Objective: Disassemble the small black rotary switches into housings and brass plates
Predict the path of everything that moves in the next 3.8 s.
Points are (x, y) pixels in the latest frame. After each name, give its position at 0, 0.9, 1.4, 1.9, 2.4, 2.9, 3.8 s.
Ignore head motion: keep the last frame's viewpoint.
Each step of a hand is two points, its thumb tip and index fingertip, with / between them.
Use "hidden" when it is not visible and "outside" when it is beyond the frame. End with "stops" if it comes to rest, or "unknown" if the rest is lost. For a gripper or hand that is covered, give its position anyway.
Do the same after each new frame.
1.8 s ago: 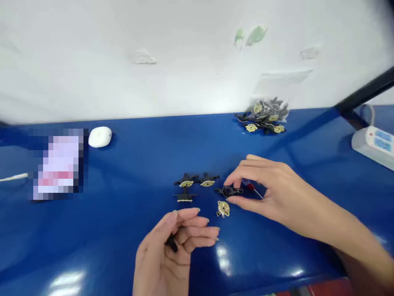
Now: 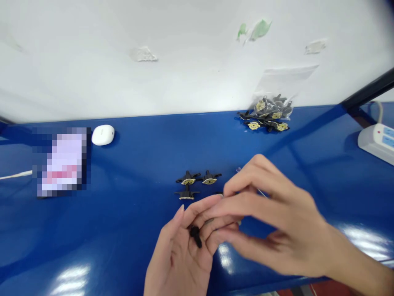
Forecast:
small black switch rotor: (196, 236) (220, 198) (215, 204) (217, 202) (215, 204) (216, 204) hidden
left hand: (186, 202)/(213, 201) (203, 209)/(215, 205) (190, 205)/(191, 251) (191, 206)/(191, 249) (187, 204)/(190, 246) (190, 204)/(195, 243) (189, 205)/(214, 199)
right hand: (221, 223)/(215, 220) (220, 199)/(224, 191) (209, 211)/(217, 200) (213, 207)/(220, 198) (213, 208)/(216, 202) (217, 206)/(218, 205) (217, 223)/(213, 224)

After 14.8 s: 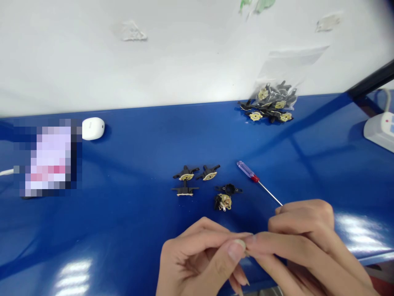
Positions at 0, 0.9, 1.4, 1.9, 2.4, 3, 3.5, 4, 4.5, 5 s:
tiny metal screw: hidden (232, 208) (229, 208) (228, 209) hidden hidden hidden (237, 210) (231, 208) (234, 222)
left hand: (234, 236)/(251, 237) (213, 219)/(223, 218) (212, 221)/(225, 219) (212, 220)/(225, 219) (212, 220)/(224, 218) (212, 220)/(225, 221) (214, 221)/(226, 220) (215, 225)/(229, 217) (213, 223)/(227, 217) (230, 231)/(242, 227)
right hand: (256, 236)/(248, 245) (247, 212)/(240, 216) (242, 210)/(236, 215) (242, 209)/(237, 214) (257, 223)/(256, 215) (271, 223)/(270, 224) (282, 226)/(266, 226) (249, 220)/(241, 215) (242, 211)/(237, 211) (258, 234)/(239, 230)

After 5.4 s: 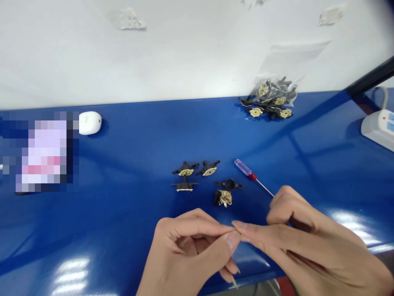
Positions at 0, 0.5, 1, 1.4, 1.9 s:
tiny metal screw: (237, 230) (234, 224) (229, 217) (225, 213) (224, 213)
left hand: (232, 234)/(244, 236) (224, 219)/(236, 222) (222, 216)/(236, 220) (218, 215)/(237, 221) (218, 213)/(233, 213)
right hand: (251, 225)/(244, 241) (251, 225)/(241, 233) (252, 230)/(229, 222) (251, 244)/(229, 220) (245, 225)/(227, 218)

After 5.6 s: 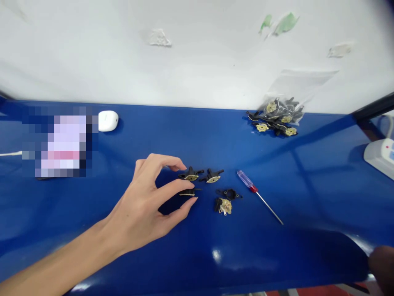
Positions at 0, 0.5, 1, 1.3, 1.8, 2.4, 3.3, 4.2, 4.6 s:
black rotary switch with brass plate: (188, 192) (187, 203) (184, 204) (186, 208) (189, 212) (188, 208) (191, 208) (189, 204) (190, 204)
screwdriver with purple and red handle: (254, 189) (254, 189) (254, 189) (255, 191) (280, 159) (243, 199) (243, 210) (237, 198) (240, 200)
left hand: (187, 192)/(194, 192) (189, 202)/(195, 200) (191, 207)/(205, 196) (191, 211)/(206, 204) (193, 217)/(206, 207) (192, 213)/(204, 204) (191, 215)/(207, 195) (196, 213)/(197, 203) (196, 211)/(199, 201)

